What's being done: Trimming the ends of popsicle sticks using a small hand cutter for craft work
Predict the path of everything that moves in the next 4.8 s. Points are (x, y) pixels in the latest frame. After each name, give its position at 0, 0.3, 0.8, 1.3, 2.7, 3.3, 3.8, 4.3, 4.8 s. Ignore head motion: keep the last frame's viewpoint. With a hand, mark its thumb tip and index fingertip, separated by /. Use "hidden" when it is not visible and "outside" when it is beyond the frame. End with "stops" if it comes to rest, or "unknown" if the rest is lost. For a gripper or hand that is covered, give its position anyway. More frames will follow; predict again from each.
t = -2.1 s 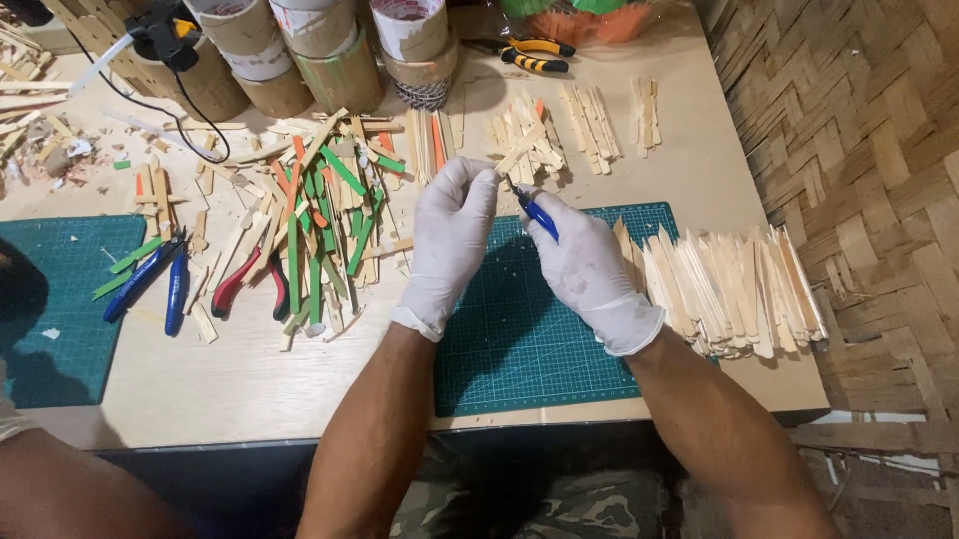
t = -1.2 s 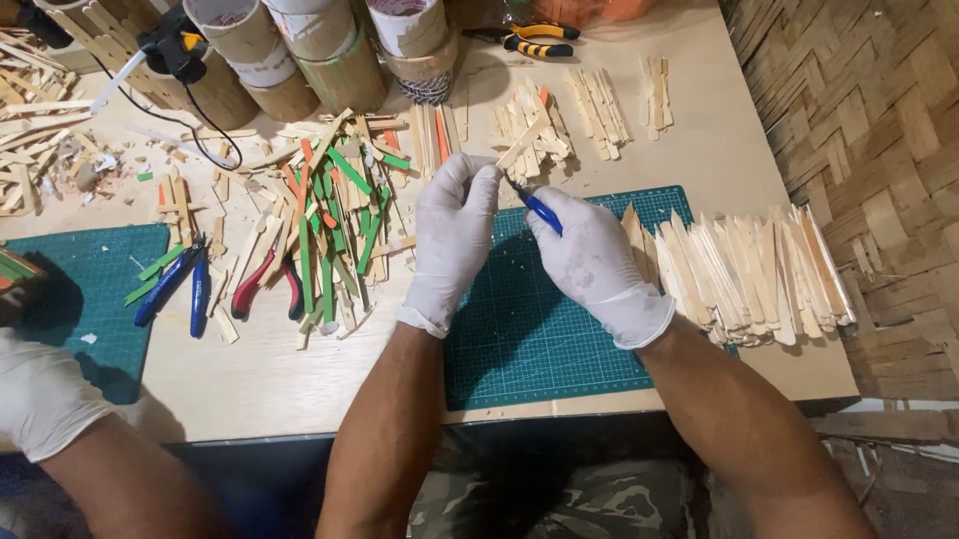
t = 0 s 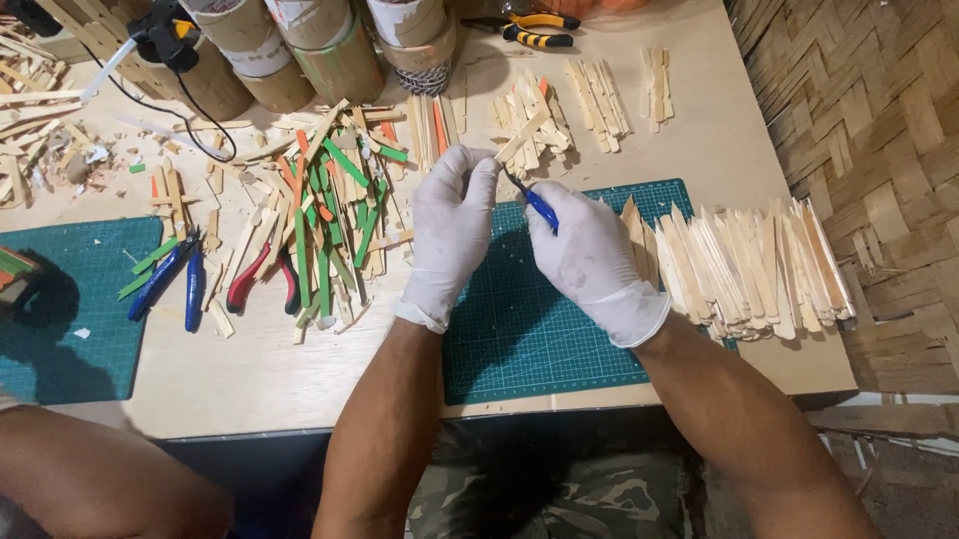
blue-handled hand cutter: (536, 202) (538, 204) (536, 205) (535, 205) (567, 211) stops
plain wooden popsicle stick: (518, 139) (520, 139) (520, 142) (520, 143) (535, 176) (529, 182) (533, 190) stops
left hand: (492, 162)/(504, 167) (494, 163)/(504, 171) (493, 165)/(504, 174) (493, 165)/(504, 175) (505, 188)/(514, 191) (501, 195)/(508, 181) (505, 198)/(508, 201) stops
right hand: (529, 207)/(530, 198) (529, 204)/(528, 208) (527, 197)/(533, 214) (526, 201)/(537, 212) (558, 219)/(547, 191) (564, 227)/(555, 196) (559, 230)/(547, 204) (557, 224)/(553, 202) (556, 227)/(561, 206)

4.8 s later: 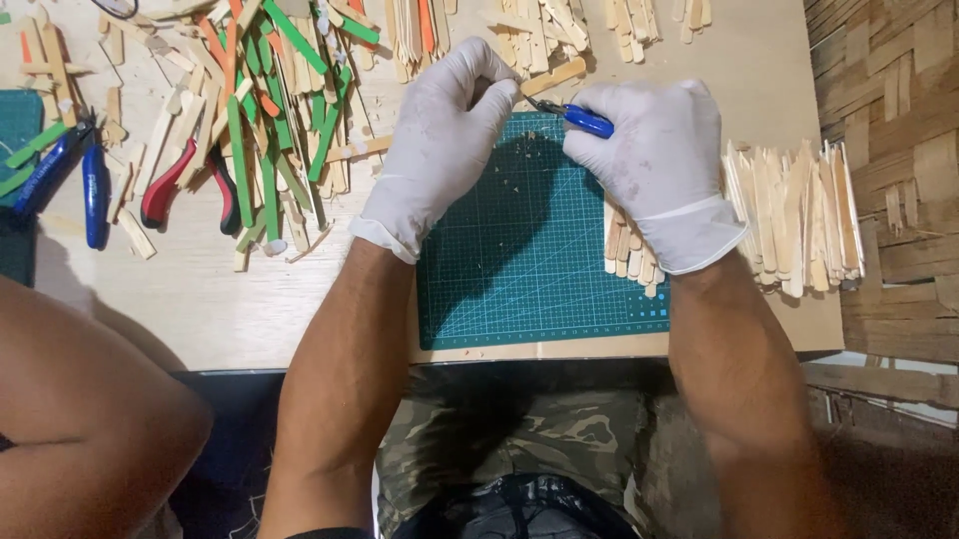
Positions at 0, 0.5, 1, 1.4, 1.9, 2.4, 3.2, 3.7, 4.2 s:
blue-handled hand cutter: (580, 118) (575, 102) (571, 97) (574, 89) (595, 46) (638, 38) (690, 16) (704, 1) outside
plain wooden popsicle stick: (548, 78) (557, 65) (555, 57) (530, 19) (529, 33) (541, 35) (577, 45) (585, 40) (573, 30)
left hand: (508, 86)/(509, 94) (514, 77)/(517, 84) (510, 74)/(514, 82) (492, 50)/(498, 54) (498, 56)/(503, 57) (506, 56)/(515, 54) (536, 76)/(553, 22) (535, 70)/(548, 40) (538, 56)/outside
right hand: (566, 131)/(575, 104) (553, 110)/(592, 105) (556, 104)/(584, 85) (553, 107)/(578, 64) (572, 61)/(607, 8) (595, 27)/(604, 39) (631, 19)/(641, 28) (637, 13)/(650, 18) outside/(644, 17)

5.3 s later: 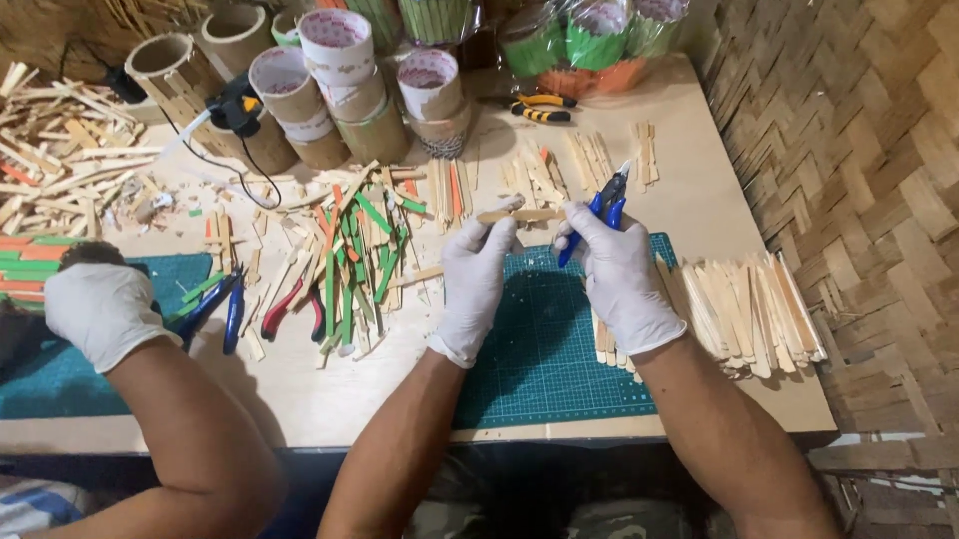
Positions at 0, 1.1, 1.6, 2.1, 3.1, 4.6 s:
blue-handled hand cutter: (608, 204) (569, 240) (582, 233) (587, 231) (583, 218) (573, 235)
plain wooden popsicle stick: (520, 216) (498, 218) (507, 216) (505, 207) (505, 209) (484, 206)
left hand: (518, 215)/(519, 219) (486, 204)/(493, 206) (495, 207)/(502, 212) (507, 217)/(507, 206) (508, 213)/(515, 208) (478, 193)/(482, 208)
right hand: (566, 204)/(575, 209) (528, 240)/(541, 223) (540, 232)/(555, 222) (539, 230)/(556, 218) (545, 224)/(552, 235) (523, 236)/(542, 220)

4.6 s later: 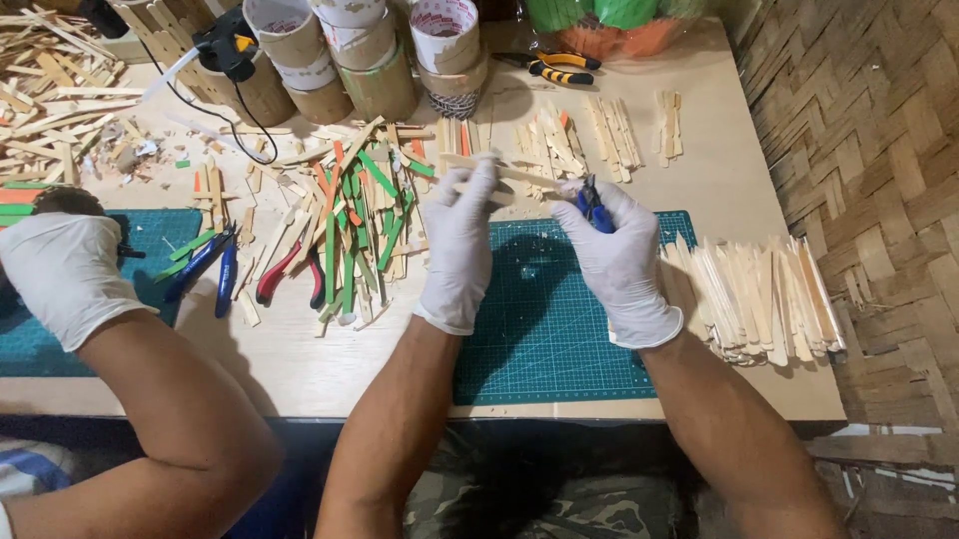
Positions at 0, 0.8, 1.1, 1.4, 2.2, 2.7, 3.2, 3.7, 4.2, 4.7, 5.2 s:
blue-handled hand cutter: (592, 207) (657, 172) (651, 174) (658, 171) (679, 152) (666, 155) (623, 171) (675, 158) (619, 210) (617, 219) (681, 164)
plain wooden popsicle stick: (498, 171) (493, 159) (500, 162) (527, 192) hidden hidden hidden hidden hidden hidden hidden
plain wooden popsicle stick: (524, 177) (576, 137) (568, 131) (575, 127) (606, 96) (587, 103) (561, 144) (611, 181) (577, 171) (563, 151) (601, 170)
left hand: (493, 156)/(496, 173) (473, 151)/(486, 158) (484, 158)/(488, 170) (519, 177)/(513, 181) (549, 148)/(537, 136) (580, 141)/(574, 117) (575, 177)/(570, 175) (582, 211)/(588, 202) (564, 165)/(579, 173) (552, 177)/(549, 169) (580, 192)/(573, 168)
right hand: (538, 206)/(559, 190) (604, 170)/(619, 168) (594, 172)/(612, 170) (599, 167)/(618, 172) (627, 147)/(639, 158) (612, 155)/(625, 161) (584, 178)/(589, 180) (618, 161)/(631, 165) (588, 192)/(591, 189) (588, 202)/(583, 187) (630, 152)/(646, 159)

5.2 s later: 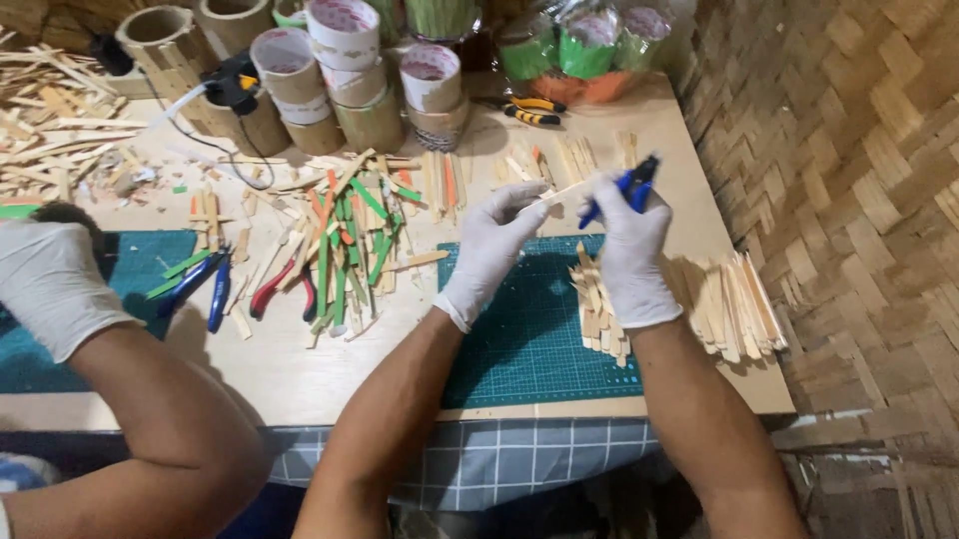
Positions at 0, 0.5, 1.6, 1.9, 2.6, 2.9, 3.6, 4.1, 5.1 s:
blue-handled hand cutter: (632, 187) (615, 183) (574, 229) (574, 229) (575, 228) stops
plain wooden popsicle stick: (566, 192) (539, 185) (527, 190) (529, 193) (529, 197) (533, 198) (541, 196) stops
left hand: (549, 209)/(543, 190) (527, 186)/(532, 189) (528, 194)/(521, 197) (528, 197)/(523, 198) (532, 198)/(527, 201) stops
right hand: (590, 176)/(604, 183) (583, 176)/(593, 179) (567, 237)/(562, 223) (556, 232)/(562, 225) (562, 232)/(564, 219) stops

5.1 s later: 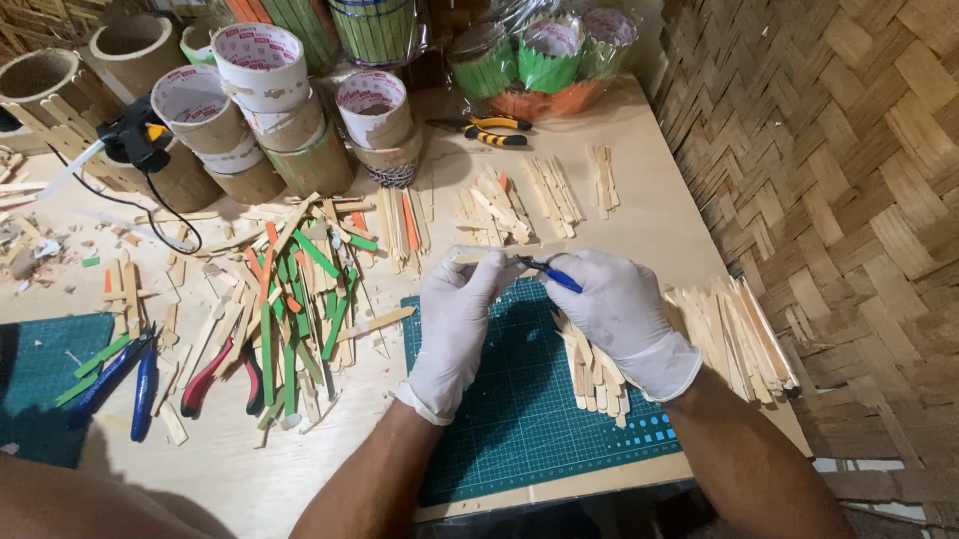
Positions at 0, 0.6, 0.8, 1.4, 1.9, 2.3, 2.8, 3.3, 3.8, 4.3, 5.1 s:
blue-handled hand cutter: (556, 275) (556, 274) (557, 274) (558, 276) (553, 274) (555, 275) (555, 274) (572, 273) (620, 234) (619, 231) (473, 463)
plain wooden popsicle stick: (509, 252) (510, 253) (510, 252) (512, 254) (510, 254) (511, 255) (510, 253) (494, 239) (520, 253) (516, 252) (507, 270)
left hand: (504, 258)/(497, 259) (505, 261)/(498, 261) (504, 259)/(497, 260) (503, 261)/(498, 262) (503, 263)/(496, 263) (502, 265)/(495, 264) (507, 264)/(499, 262) (488, 245)/(484, 245) (518, 257)/(513, 248) (507, 257)/(498, 244) (476, 257)/(487, 244)
right hand: (536, 277)/(543, 268) (536, 279)/(543, 270) (536, 276)/(543, 268) (540, 279)/(546, 276) (539, 278)/(550, 276) (534, 280)/(545, 277) (539, 282)/(553, 272) (543, 270)/(550, 258) (563, 244)/(573, 232) (558, 248)/(571, 233) (467, 526)/(475, 460)

